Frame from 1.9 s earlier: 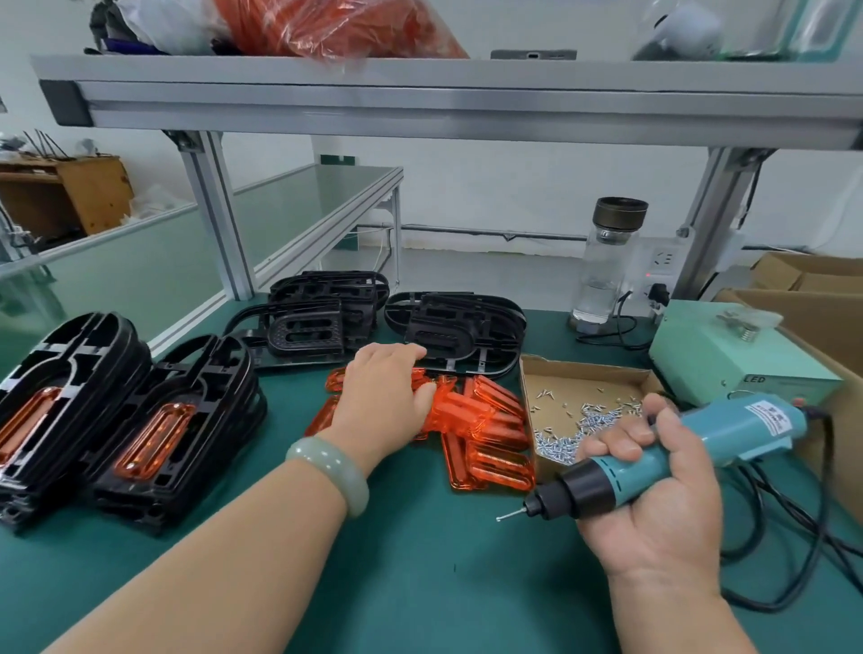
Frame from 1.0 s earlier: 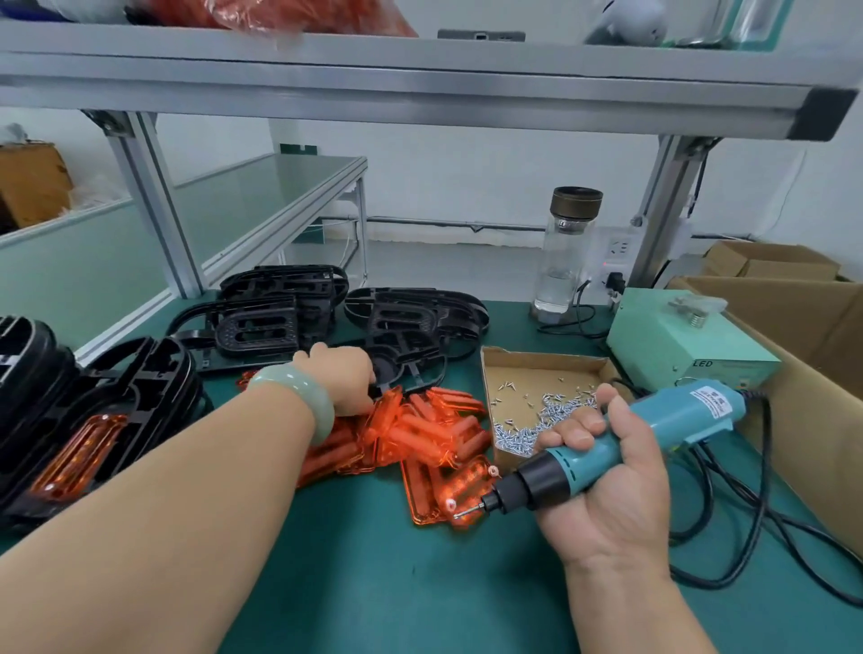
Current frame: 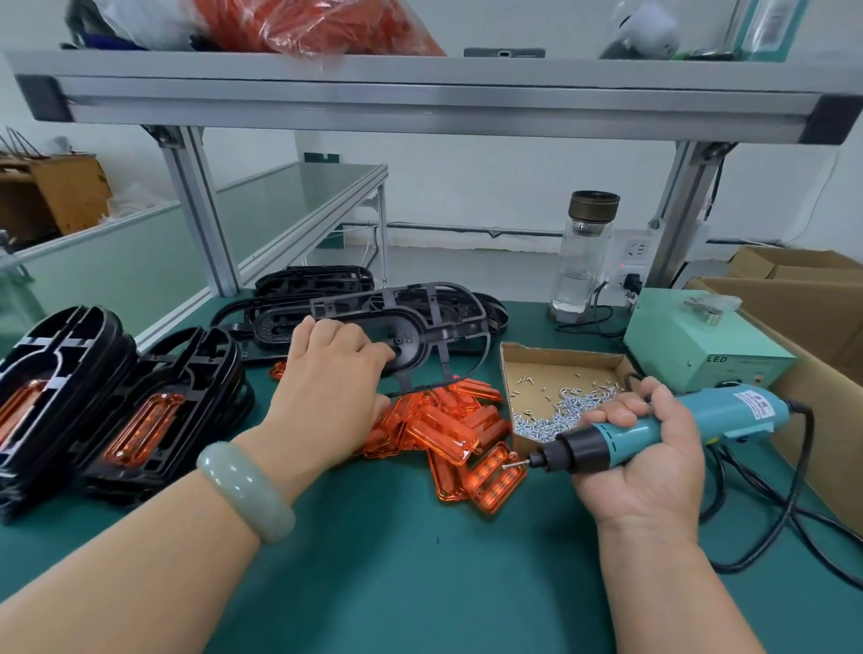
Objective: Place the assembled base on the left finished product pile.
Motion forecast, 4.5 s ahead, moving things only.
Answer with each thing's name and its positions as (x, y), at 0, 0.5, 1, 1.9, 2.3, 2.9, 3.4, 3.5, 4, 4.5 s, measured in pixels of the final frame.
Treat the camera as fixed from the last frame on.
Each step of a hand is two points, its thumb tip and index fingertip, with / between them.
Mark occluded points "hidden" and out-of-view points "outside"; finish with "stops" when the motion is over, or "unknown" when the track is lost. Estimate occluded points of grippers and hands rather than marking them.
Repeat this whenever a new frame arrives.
black plastic base: (378, 337) (404, 498) (436, 579) (424, 567) (434, 567) stops
orange reflector: (442, 434) (442, 434) (442, 434) (442, 434) (442, 434) (444, 417) (440, 447) (440, 452) (437, 463) (412, 468)
left hand: (396, 388)/(397, 331) (403, 539)/(417, 469) (420, 611)/(444, 535) (405, 600)/(422, 543) (435, 540)/(427, 491) (446, 401)/(450, 375) (416, 434)/(472, 436) (427, 433)/(471, 434) (431, 475)/(431, 380) (426, 511)/(417, 422)
right hand: (646, 381)/(648, 385) (665, 382)/(669, 395) (665, 381)/(666, 392) (651, 381)/(650, 392) (650, 382)/(651, 390) (650, 382)/(650, 390) (643, 383)/(647, 391) stops

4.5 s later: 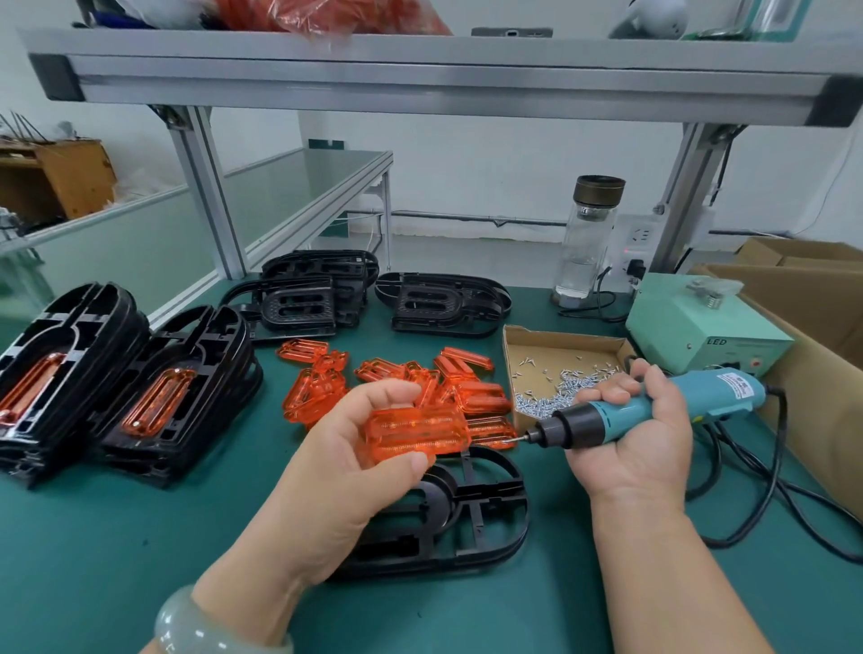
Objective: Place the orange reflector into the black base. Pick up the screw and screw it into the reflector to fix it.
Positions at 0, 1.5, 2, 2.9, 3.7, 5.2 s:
teal electric screwdriver: (650, 409) (643, 408) (643, 411) (665, 411) (653, 411) (596, 401)
orange reflector: (417, 432) (397, 506) (399, 509) (420, 496) stops
left hand: (429, 473)/(422, 392) (329, 581)/(378, 551) (368, 506)/(422, 480) (445, 432)/(485, 417) (533, 380)/(527, 381) (402, 424)/(408, 407)
right hand: (640, 362)/(640, 371) (630, 362)/(630, 369) (627, 363)/(629, 373) (654, 361)/(653, 372) (643, 359)/(644, 364) (575, 353)/(562, 353)

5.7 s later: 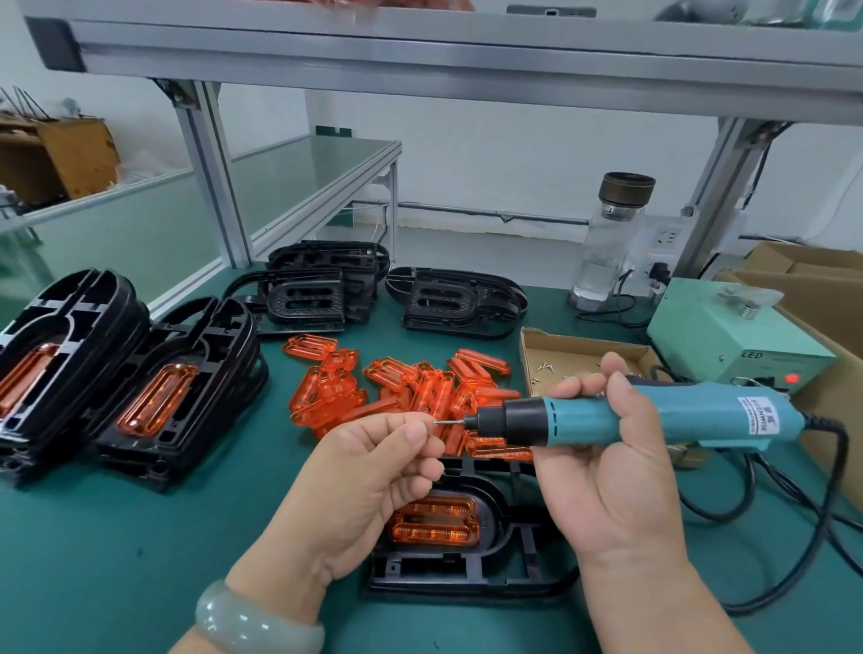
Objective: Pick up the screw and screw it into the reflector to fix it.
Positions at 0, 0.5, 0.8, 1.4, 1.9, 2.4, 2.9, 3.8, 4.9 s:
teal electric screwdriver: (636, 415) (633, 416) (636, 416) (666, 412) (669, 417) (695, 409) (680, 386) (665, 368) (608, 340)
small silver screw: (436, 422) (437, 427) (440, 434) (470, 449) (475, 451) (488, 469) (491, 507) (494, 519) hidden
left hand: (423, 430)/(443, 430) (427, 430)/(449, 430) (433, 430)/(447, 433) (456, 451)/(477, 444) (466, 457)/(477, 456) (456, 514)/(461, 509) (474, 514)/(490, 503) stops
right hand: (602, 369)/(605, 350) (599, 372)/(606, 351) (593, 375)/(600, 349) (668, 363)/(648, 340) (675, 362)/(656, 354) (657, 354)/(658, 367) (608, 360)/(618, 361) (578, 368)/(585, 361) (511, 381)/(523, 365)

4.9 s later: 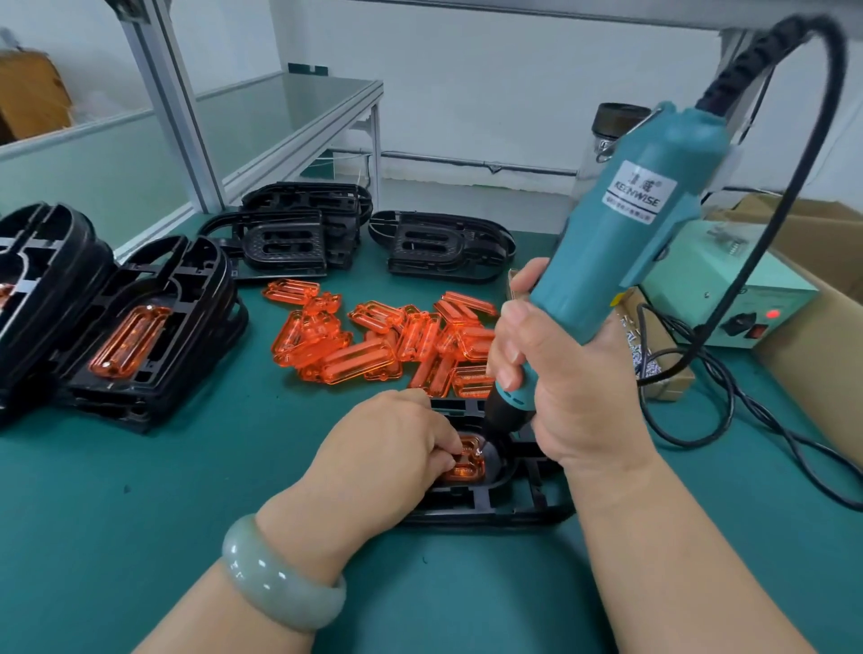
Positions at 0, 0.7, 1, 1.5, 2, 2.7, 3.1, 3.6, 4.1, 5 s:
teal electric screwdriver: (600, 259) (611, 268) (637, 288) (638, 292) (695, 311) (706, 328) (753, 324) (758, 325) (742, 322) (721, 330)
left hand: (460, 442)/(478, 432) (461, 442)/(475, 432) (461, 442)/(474, 430) (460, 441)/(474, 436) (462, 442)/(473, 443) (458, 430)/(468, 431) (495, 348)/(511, 318) (533, 357)/(544, 352) (560, 326)/(566, 330) (502, 306)/(496, 305)
right hand: (499, 307)/(511, 289) (504, 315)/(512, 285) (532, 324)/(532, 285) (527, 335)/(533, 287) (611, 291)/(618, 260) (672, 295)/(673, 271) (699, 287)/(715, 267) (700, 290)/(718, 272) (684, 290)/(698, 270) (674, 292)/(690, 275)

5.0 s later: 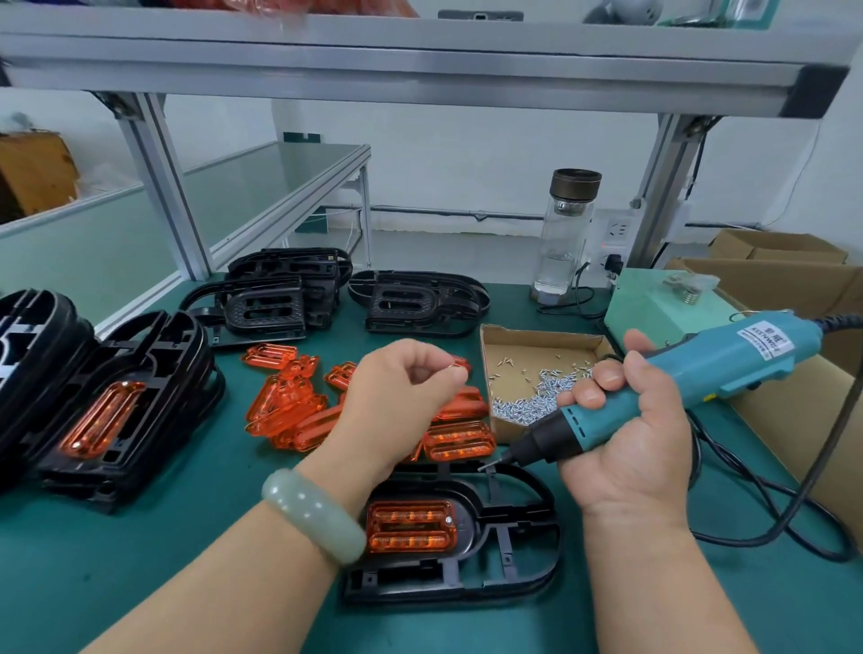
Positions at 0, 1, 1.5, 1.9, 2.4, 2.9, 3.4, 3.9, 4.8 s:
teal electric screwdriver: (663, 387) (614, 410) (615, 409) (613, 408) (621, 402) (608, 403) (619, 406) (614, 406) (621, 405)
small silver screw: (456, 364) (420, 459) (444, 463) (437, 466) (443, 463) (439, 474) (435, 458) stops
left hand: (463, 369)/(456, 368) (417, 473)/(424, 459) (426, 459)/(454, 470) (430, 465)/(460, 474) (429, 459)/(441, 480) (433, 457)/(439, 481) (430, 457)/(441, 469) (428, 453)/(439, 474) (404, 475)/(406, 446)
right hand: (619, 351)/(629, 336) (602, 366)/(604, 352) (599, 361)/(604, 356) (595, 360)/(599, 357) (588, 356)/(596, 351) (571, 357)/(580, 350) (594, 357)/(601, 355) (586, 360)/(590, 356) (591, 359)/(597, 360)

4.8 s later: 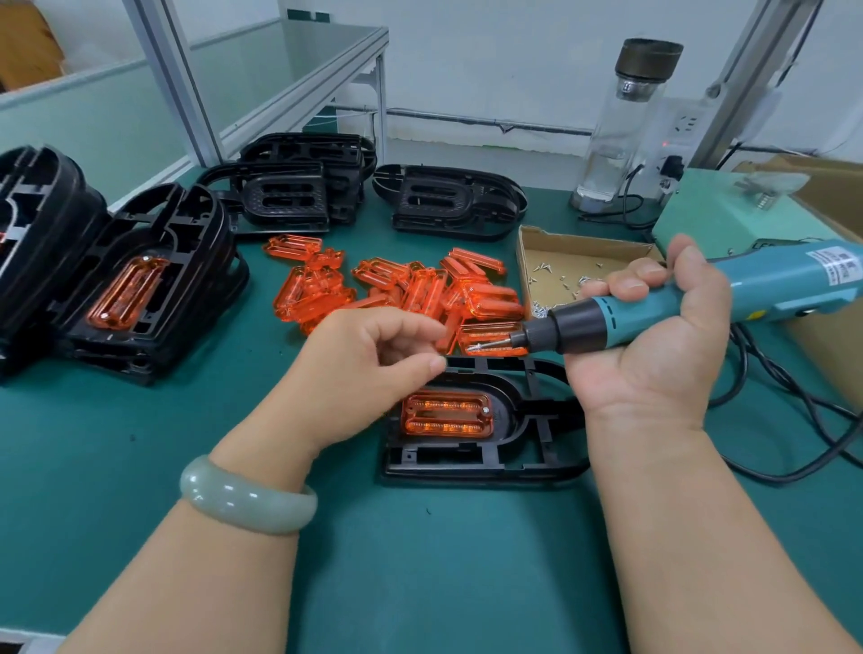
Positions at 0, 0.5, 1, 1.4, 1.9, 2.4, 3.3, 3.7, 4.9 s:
teal electric screwdriver: (694, 299) (690, 300) (662, 273) (647, 263) (639, 251) (544, 190) (546, 197) (579, 221) (674, 253)
black plastic base: (484, 422) (489, 420) (512, 435) (510, 436) (510, 437) (508, 439) (507, 440) (508, 440) (524, 449)
small silver screw: (472, 348) (473, 361) (454, 400) (450, 413) (448, 417) (445, 420) (444, 422) (446, 423) (457, 430)
left hand: (444, 363)/(450, 333) (427, 432)/(432, 336) (460, 448)/(456, 348) (460, 447)/(457, 349) (461, 449)/(457, 349) (469, 448)/(476, 406) (464, 443)/(451, 377) (464, 443)/(484, 373) (473, 448)/(479, 351)
right hand: (667, 247)/(675, 248) (652, 249)/(660, 249) (588, 249)/(600, 233) (559, 259)/(565, 234) (539, 262)/(550, 234) (453, 250)/(452, 204) (429, 286)/(427, 239) (458, 285)/(461, 238) (569, 262)/(575, 201)

